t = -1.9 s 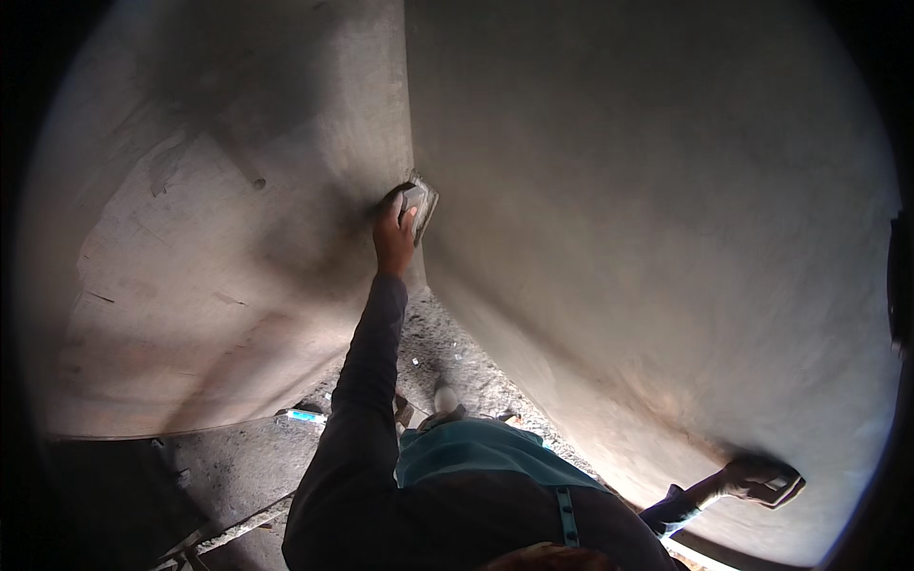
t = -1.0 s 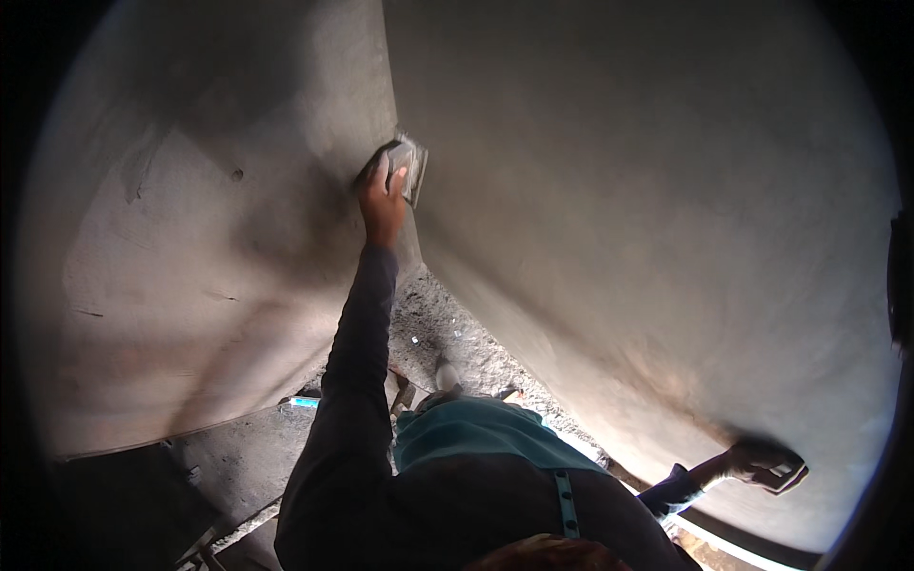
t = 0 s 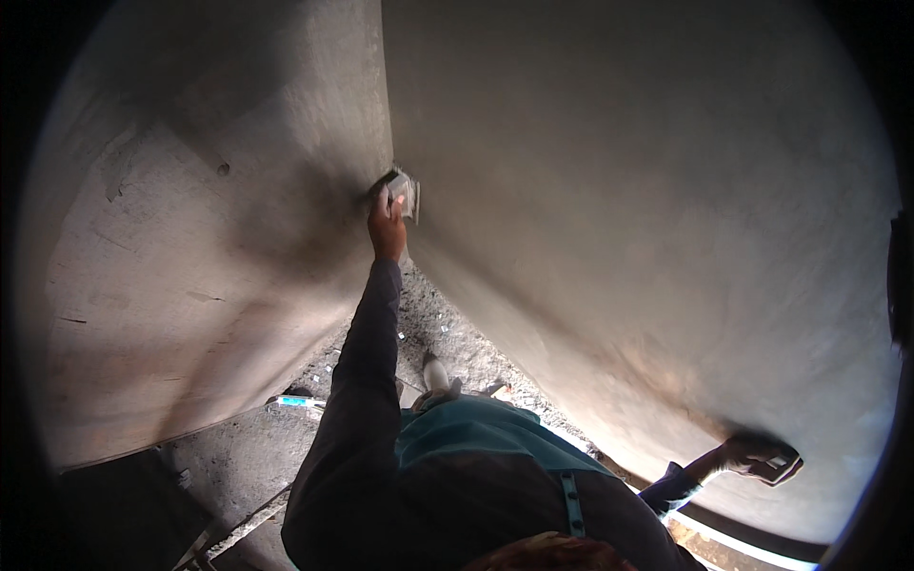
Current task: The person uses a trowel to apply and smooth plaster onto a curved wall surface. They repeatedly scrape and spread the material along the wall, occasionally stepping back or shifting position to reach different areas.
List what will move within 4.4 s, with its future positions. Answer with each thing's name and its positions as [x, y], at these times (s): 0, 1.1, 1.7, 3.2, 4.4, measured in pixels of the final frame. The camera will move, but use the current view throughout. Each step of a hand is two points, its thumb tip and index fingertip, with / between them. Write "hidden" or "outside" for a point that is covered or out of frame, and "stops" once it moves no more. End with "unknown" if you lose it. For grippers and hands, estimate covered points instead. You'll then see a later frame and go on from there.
gray rectangular plastering trowel: [403, 194] [427, 203] [457, 230] [410, 164] [432, 174]
left hand: [400, 199]/[389, 187] [431, 203]/[415, 208] [446, 208]/[431, 206] [411, 153]/[387, 138] [429, 166]/[408, 151]
right hand: [779, 452]/[796, 459] [781, 461]/[787, 462] [765, 493]/[781, 484] [777, 447]/[792, 456] [775, 452]/[791, 461]

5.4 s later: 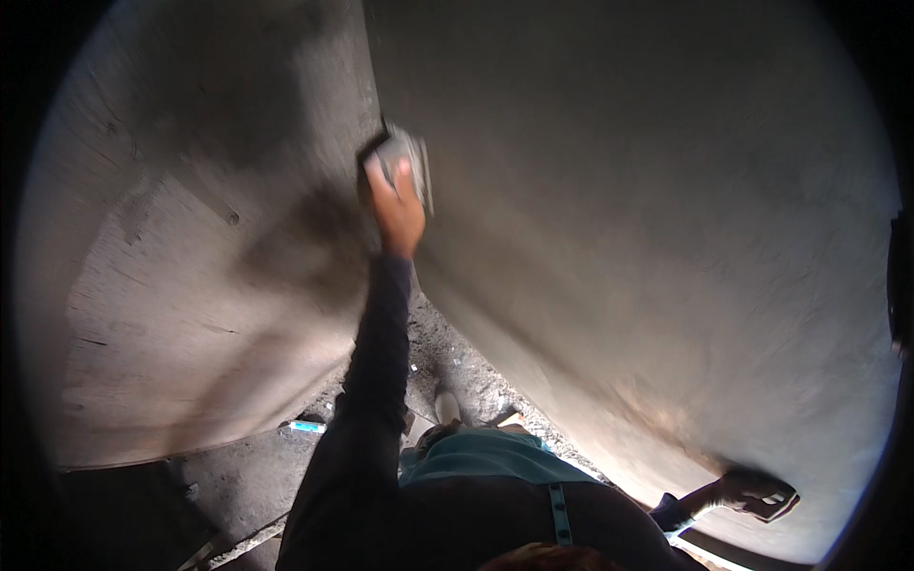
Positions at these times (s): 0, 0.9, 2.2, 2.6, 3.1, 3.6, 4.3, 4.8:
gray rectangular plastering trowel: [404, 163] [417, 206] [412, 138] [403, 135] [385, 48] [386, 7] hidden outside
left hand: [406, 164]/[381, 152] [418, 202]/[400, 191] [411, 141]/[391, 133] [402, 147]/[381, 136] [383, 46]/[356, 41] outside unknown

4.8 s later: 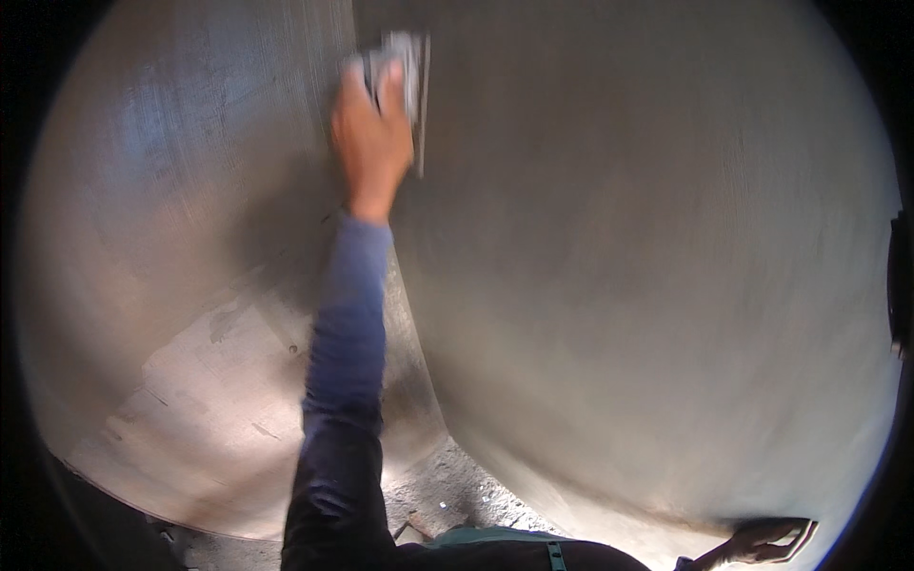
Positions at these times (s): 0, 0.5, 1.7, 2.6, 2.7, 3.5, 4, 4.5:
gray rectangular plastering trowel: [401, 89] [424, 163] [516, 194] [450, 170] [425, 116] [393, 170] [447, 168] [482, 174]
left hand: [390, 80]/[366, 77] [420, 147]/[394, 144] [502, 173]/[467, 154] [456, 157]/[418, 151] [436, 109]/[400, 113] [406, 162]/[387, 163] [435, 148]/[412, 147] [477, 138]/[440, 125]

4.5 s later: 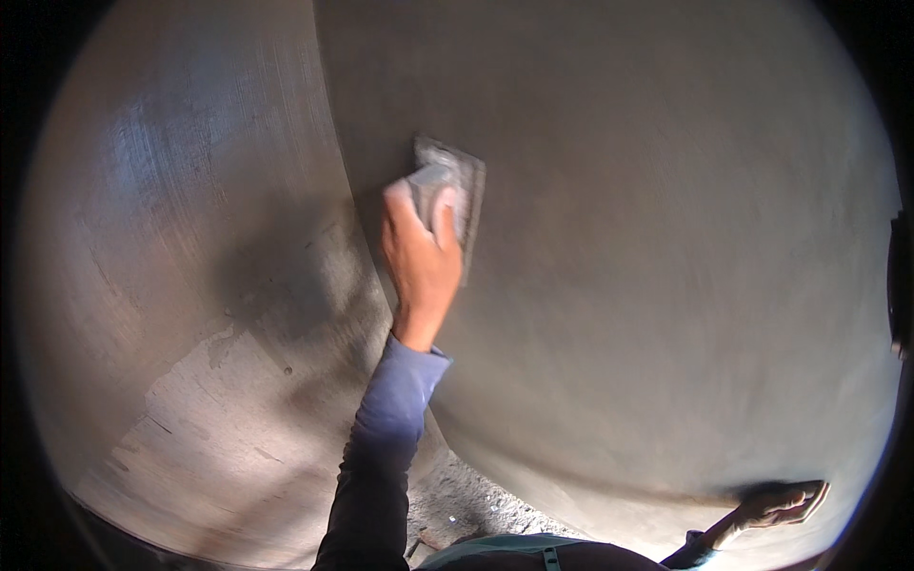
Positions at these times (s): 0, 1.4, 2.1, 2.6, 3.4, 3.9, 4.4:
gray rectangular plastering trowel: [447, 197] [494, 116] [534, 137] [682, 262] [528, 365] [492, 331] [526, 383]
dark sponge block: [791, 497] [787, 500] [785, 502] [824, 458] [806, 469] [803, 464] [794, 466]
left hand: [439, 166]/[407, 158] [488, 104]/[442, 78] [530, 111]/[473, 87] [675, 264]/[646, 226] [540, 382]/[514, 382] [494, 345]/[473, 347] [517, 386]/[494, 384]
right hand: [803, 495]/[826, 481] [799, 496]/[822, 488] [791, 499]/[818, 491] [832, 467]/[858, 448] [808, 475]/[841, 448] [803, 460]/[837, 438] [796, 464]/[833, 435]

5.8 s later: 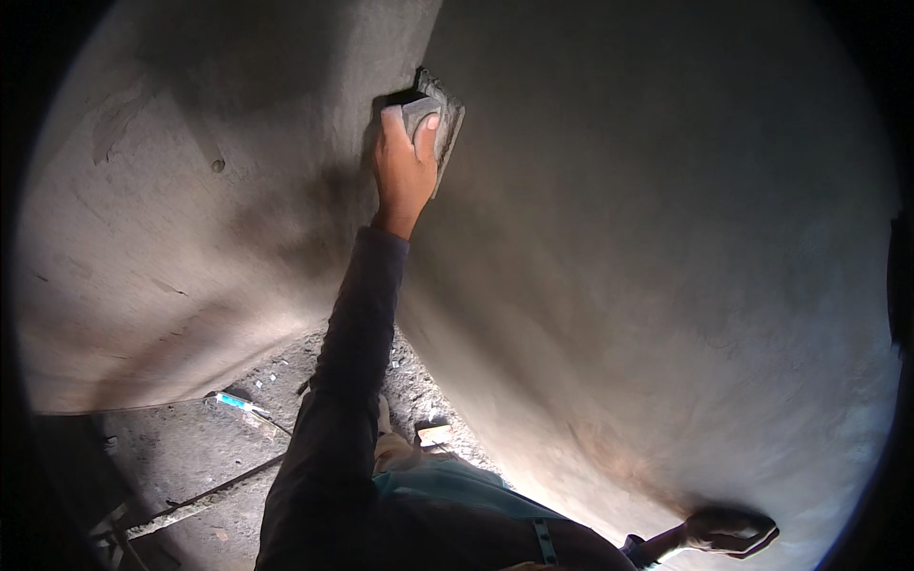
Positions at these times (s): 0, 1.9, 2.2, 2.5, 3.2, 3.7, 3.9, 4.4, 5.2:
gray rectangular plastering trowel: [433, 126] [453, 103] [436, 88] [467, 39] [477, 25] [472, 39] [445, 78] [458, 51] [477, 75]
left hand: [434, 134]/[412, 129] [462, 91]/[431, 74] [444, 72]/[419, 62] [461, 37]/[437, 27] [468, 29]/[445, 16] [465, 37]/[441, 25] [444, 71]/[420, 60] [457, 51]/[431, 41] [466, 68]/[442, 49]

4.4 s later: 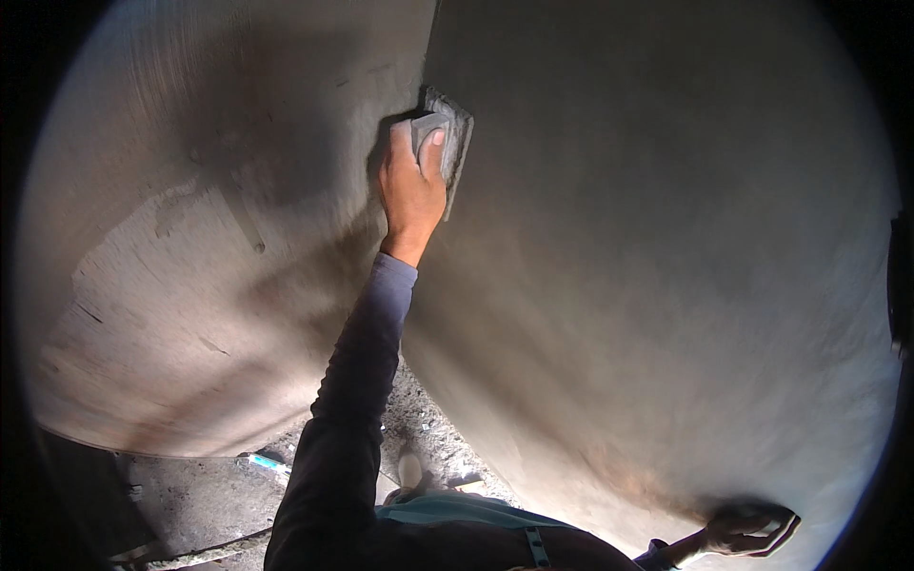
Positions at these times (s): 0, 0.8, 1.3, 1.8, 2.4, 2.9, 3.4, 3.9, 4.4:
gray rectangular plastering trowel: [443, 144] [460, 164] [420, 168] [418, 164] [406, 235] [412, 185] [422, 153] [424, 111] [433, 58]
left hand: [441, 145]/[420, 137] [450, 160]/[429, 144] [415, 151]/[400, 146] [418, 147]/[399, 140] [405, 226]/[391, 215] [410, 174]/[395, 166] [416, 139]/[401, 133] [423, 110]/[405, 104] [434, 47]/[410, 50]

